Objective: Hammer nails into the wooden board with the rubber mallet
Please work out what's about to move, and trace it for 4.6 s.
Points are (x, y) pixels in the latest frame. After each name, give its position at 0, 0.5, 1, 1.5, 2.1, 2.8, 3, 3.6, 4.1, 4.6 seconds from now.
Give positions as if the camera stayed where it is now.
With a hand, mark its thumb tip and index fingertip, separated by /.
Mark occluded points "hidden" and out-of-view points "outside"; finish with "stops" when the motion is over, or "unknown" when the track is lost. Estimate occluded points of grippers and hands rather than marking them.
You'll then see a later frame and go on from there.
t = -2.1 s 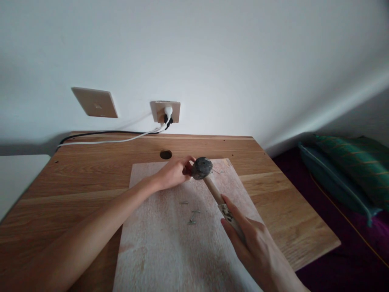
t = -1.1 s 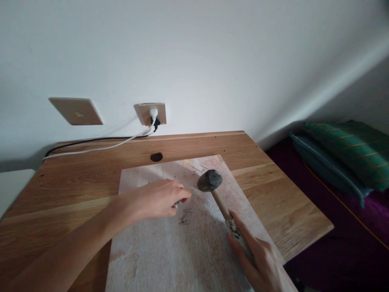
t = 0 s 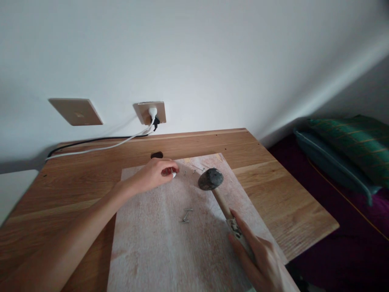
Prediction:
rubber mallet with wooden handle: (221, 202) (221, 202) (202, 187) (196, 188) (196, 189) (196, 190) (195, 191) (215, 200) stops
small metal nail: (185, 218) (185, 218) (185, 218) (185, 218) (185, 218) (185, 218) (185, 218) hidden hidden (169, 173)
left hand: (172, 174)/(176, 176) (170, 175)/(175, 176) (170, 176)/(178, 167) (168, 177)/(178, 164) (169, 177)/(178, 163) (170, 177)/(177, 162) (169, 178)/(177, 163) (184, 202)/(190, 206) (189, 200)/(194, 202) (164, 176)/(169, 176)
right hand: (234, 235)/(229, 211) (235, 236)/(230, 210) (212, 217)/(210, 193) (207, 217)/(203, 194) (207, 218)/(203, 193) (206, 219)/(203, 194) (206, 221)/(202, 196) (227, 233)/(225, 208) stops

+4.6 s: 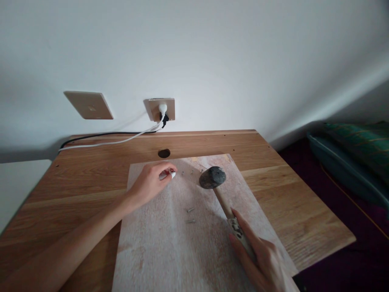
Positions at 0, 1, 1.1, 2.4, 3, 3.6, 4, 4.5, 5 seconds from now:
rubber mallet with wooden handle: (222, 200) (221, 201) (221, 201) (195, 190) (197, 190) (192, 189) (204, 193) (221, 200) (221, 200)
left hand: (170, 173)/(175, 174) (171, 175)/(176, 177) (171, 175)/(176, 177) (167, 176)/(177, 166) (167, 177)/(177, 166) (167, 176)/(178, 159) (168, 178)/(178, 160) (187, 218)/(186, 226) (176, 211)/(180, 216)
right hand: (234, 235)/(232, 211) (234, 235)/(231, 211) (234, 235)/(231, 211) (206, 218)/(202, 193) (207, 220)/(202, 195) (206, 220)/(201, 194) (215, 226)/(212, 200) (232, 233)/(231, 208) (234, 232)/(231, 207)

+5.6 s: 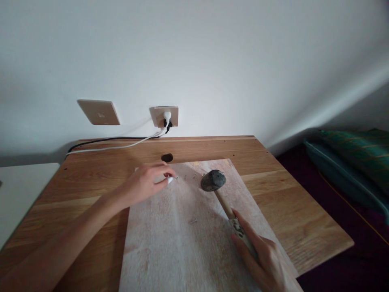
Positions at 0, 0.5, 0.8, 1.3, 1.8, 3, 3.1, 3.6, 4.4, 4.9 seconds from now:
rubber mallet with wooden handle: (223, 203) (223, 203) (223, 203) (223, 204) (226, 206) (219, 202) (212, 200) (187, 194) (187, 195) (215, 201)
left hand: (169, 180)/(176, 182) (166, 178)/(170, 179) (165, 179)/(170, 180) (165, 179)/(170, 179) (167, 179)/(171, 179) (164, 181)/(171, 177) (165, 181)/(172, 175) (163, 180)/(172, 171) (163, 180)/(172, 171) (175, 190)/(177, 183)
right hand: (236, 234)/(232, 211) (237, 232)/(232, 211) (237, 234)/(232, 211) (235, 234)/(231, 211) (238, 235)/(233, 214) (228, 234)/(227, 210) (221, 232)/(220, 207) (198, 223)/(196, 199) (196, 228)/(193, 201) (222, 234)/(223, 208)

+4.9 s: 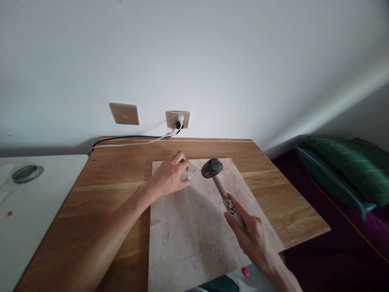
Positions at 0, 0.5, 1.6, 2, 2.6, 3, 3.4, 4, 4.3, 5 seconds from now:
rubber mallet with wooden handle: (221, 188) (220, 192) (221, 193) (221, 193) (210, 189) (196, 184) (194, 182) (191, 184) stops
small metal nail: (202, 206) hidden (174, 169) stops
left hand: (188, 179)/(190, 174) (208, 210)/(207, 213) (171, 173)/(174, 173) (174, 173)/(174, 174) (172, 174)/(174, 167) (171, 174)/(174, 173) (170, 173)/(176, 166) (169, 174)/(175, 167) (169, 174)/(174, 170) (169, 174)/(173, 171)
right hand: (227, 211)/(227, 194) (228, 215)/(226, 199) (229, 214)/(225, 198) (228, 214)/(224, 198) (217, 212)/(215, 195) (205, 206)/(203, 189) (203, 204)/(201, 187) (201, 204)/(197, 186) stops

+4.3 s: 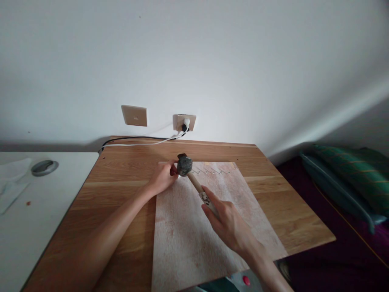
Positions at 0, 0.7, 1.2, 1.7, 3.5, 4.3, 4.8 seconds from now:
rubber mallet with wooden handle: (196, 185) (196, 185) (197, 187) (243, 213) (285, 204) stops
pale wooden board: (207, 213) (207, 213) (207, 213) (207, 213) (273, 202) (275, 198) (275, 198)
left hand: (175, 175)/(179, 171) (175, 174)/(179, 172) (175, 175)/(181, 169) (177, 175)/(183, 169) (221, 163)/(220, 162) (197, 169)/(196, 163) (199, 170)/(195, 165)
right hand: (207, 205)/(202, 188) (206, 205)/(201, 188) (206, 208)/(202, 190) (243, 229)/(232, 226) (296, 239)/(287, 216) (204, 225)/(199, 219) (204, 224)/(199, 219)

